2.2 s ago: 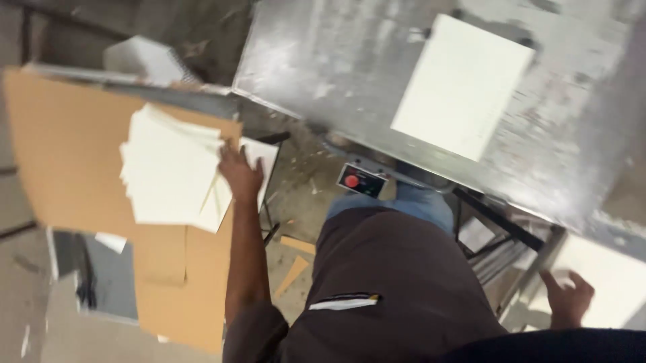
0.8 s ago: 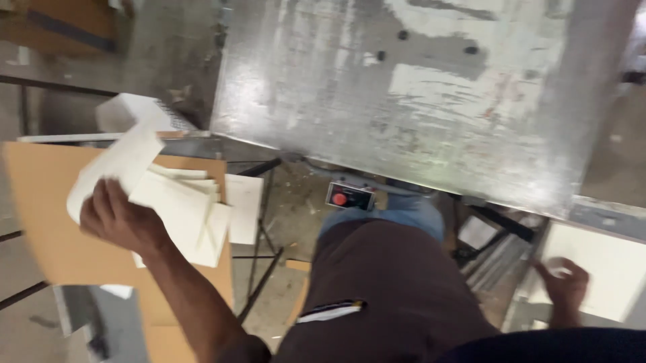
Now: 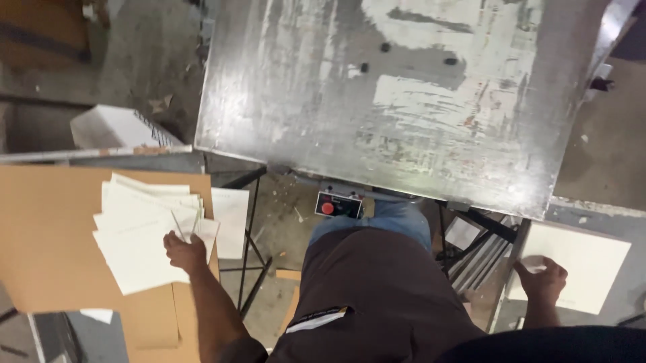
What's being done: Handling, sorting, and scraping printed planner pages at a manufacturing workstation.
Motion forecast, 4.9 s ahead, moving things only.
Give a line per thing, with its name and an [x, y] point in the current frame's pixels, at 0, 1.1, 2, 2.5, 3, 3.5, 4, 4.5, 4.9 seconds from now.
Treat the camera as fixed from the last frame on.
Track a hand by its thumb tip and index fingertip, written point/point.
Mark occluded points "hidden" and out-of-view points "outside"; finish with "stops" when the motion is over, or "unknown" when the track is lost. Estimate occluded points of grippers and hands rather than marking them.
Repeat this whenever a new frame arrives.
cream printed planner sheet: [144, 256] [163, 228] stops
green utility knife: hidden hidden outside outside outside [513, 329] [517, 218] [462, 112] [457, 95]
left hand: [194, 235]/[172, 232] [361, 169]/[363, 153] [375, 149]/[377, 134] [372, 150]/[372, 138] [382, 211]/[387, 199] [359, 186]/[367, 174] [332, 137]/[328, 120] [320, 139]/[312, 124] [319, 140]/[311, 127]
right hand: [513, 262]/[542, 262] [499, 176]/[503, 168] [466, 296]/[471, 295] [520, 359]/[522, 358] outside outside [513, 228]/[513, 215] [469, 129]/[464, 115] [460, 111]/[455, 95]

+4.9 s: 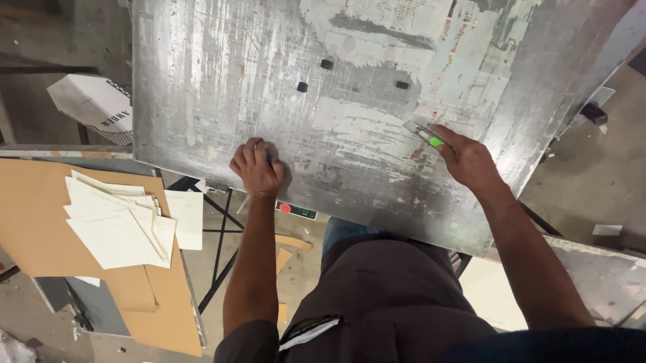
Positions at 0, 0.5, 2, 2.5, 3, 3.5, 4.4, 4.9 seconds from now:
green utility knife: [434, 141] [442, 139] [407, 117] [376, 106] [374, 105] [384, 113] [380, 115] [354, 104]
right hand: [439, 148]/[436, 128] [433, 140]/[417, 120] [404, 125]/[381, 106] [381, 114]/[358, 95] [381, 112]/[358, 93] [387, 119]/[363, 100] [386, 119]/[362, 102] [362, 111]/[338, 95]

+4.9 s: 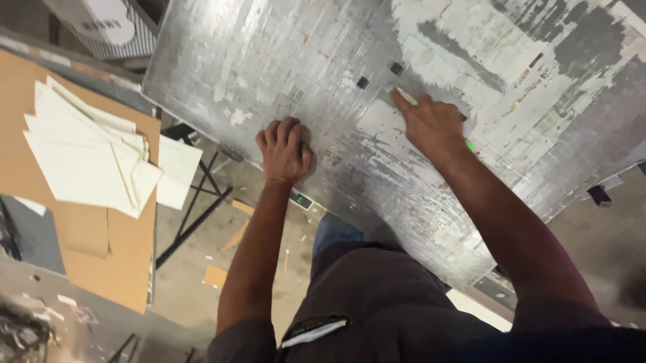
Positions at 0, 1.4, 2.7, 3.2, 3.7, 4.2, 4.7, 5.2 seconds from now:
green utility knife: [422, 109] [442, 123] [452, 142] [442, 131] [442, 142] [429, 167] [428, 134] [434, 160]
right hand: [415, 116]/[394, 90] [435, 125]/[414, 98] [447, 145]/[425, 120] [438, 138]/[422, 111] [436, 146]/[419, 118] [424, 172]/[407, 142] [424, 145]/[411, 112] [430, 162]/[416, 131]

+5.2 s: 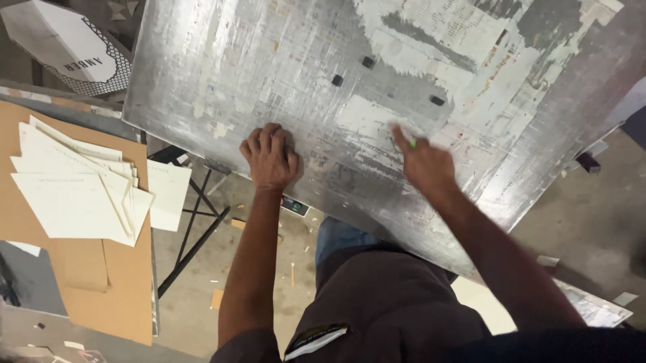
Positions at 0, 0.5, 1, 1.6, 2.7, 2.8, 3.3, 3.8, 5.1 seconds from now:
green utility knife: [417, 147] [407, 140] [398, 105] [382, 120] [434, 152] [431, 139] [428, 134] [441, 144] [436, 133]
right hand: [413, 150]/[396, 121] [402, 145]/[384, 118] [395, 113]/[376, 83] [384, 119]/[368, 91] [429, 158]/[416, 126] [428, 151]/[415, 119] [425, 143]/[412, 109] [433, 156]/[424, 121] [418, 160]/[420, 113]

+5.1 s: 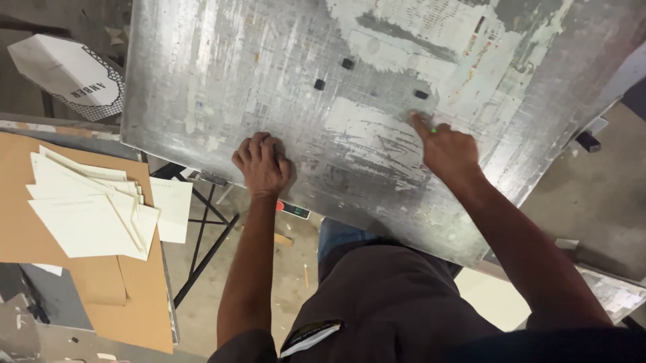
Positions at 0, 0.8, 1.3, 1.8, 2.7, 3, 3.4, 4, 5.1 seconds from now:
green utility knife: [436, 132] [384, 107] [432, 151] [435, 153] [418, 287] [428, 326] [409, 346] outside outside
left hand: [282, 157]/[273, 139] [276, 154]/[269, 137] [274, 147]/[269, 131] [276, 147]/[271, 132] [286, 128]/[278, 111] [292, 115]/[283, 100] [353, 223]/[365, 219] [315, 203]/[319, 193] [250, 182]/[251, 172]
right hand: [421, 160]/[419, 113] [386, 122]/[366, 91] [437, 170]/[449, 146] [435, 165]/[445, 144] [401, 270]/[410, 257] [414, 299]/[410, 292] [412, 320]/[411, 316] [410, 345]/[416, 356] [453, 259]/[475, 256]

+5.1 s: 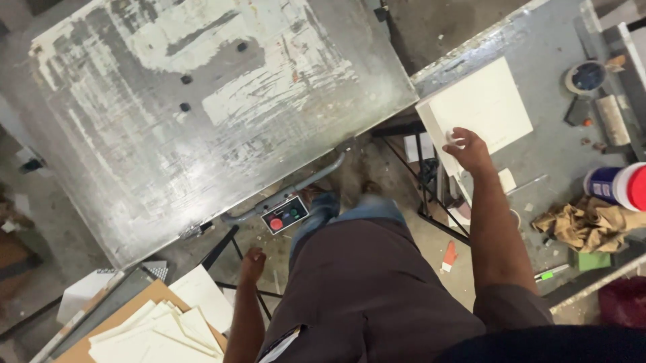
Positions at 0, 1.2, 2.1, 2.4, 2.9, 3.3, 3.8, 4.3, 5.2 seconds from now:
cream printed planner sheet: [480, 109] [460, 112] [298, 110] [275, 163] [270, 149] [266, 139] stops
left hand: [265, 252]/[261, 246] [286, 256]/[282, 249] [257, 209]/[264, 199] [262, 209]/[270, 203] [261, 198]/[259, 188] [249, 191]/[245, 181] [256, 206]/[236, 188] [256, 206]/[238, 191] [306, 240]/[303, 233]
right hand: [444, 148]/[458, 128] [424, 146]/[433, 133] [340, 156]/[340, 156] [307, 205]/[303, 201] [314, 157]/[323, 137] [303, 142]/[304, 129] [295, 144]/[294, 132] [294, 142]/[297, 118] [280, 130]/[272, 95]

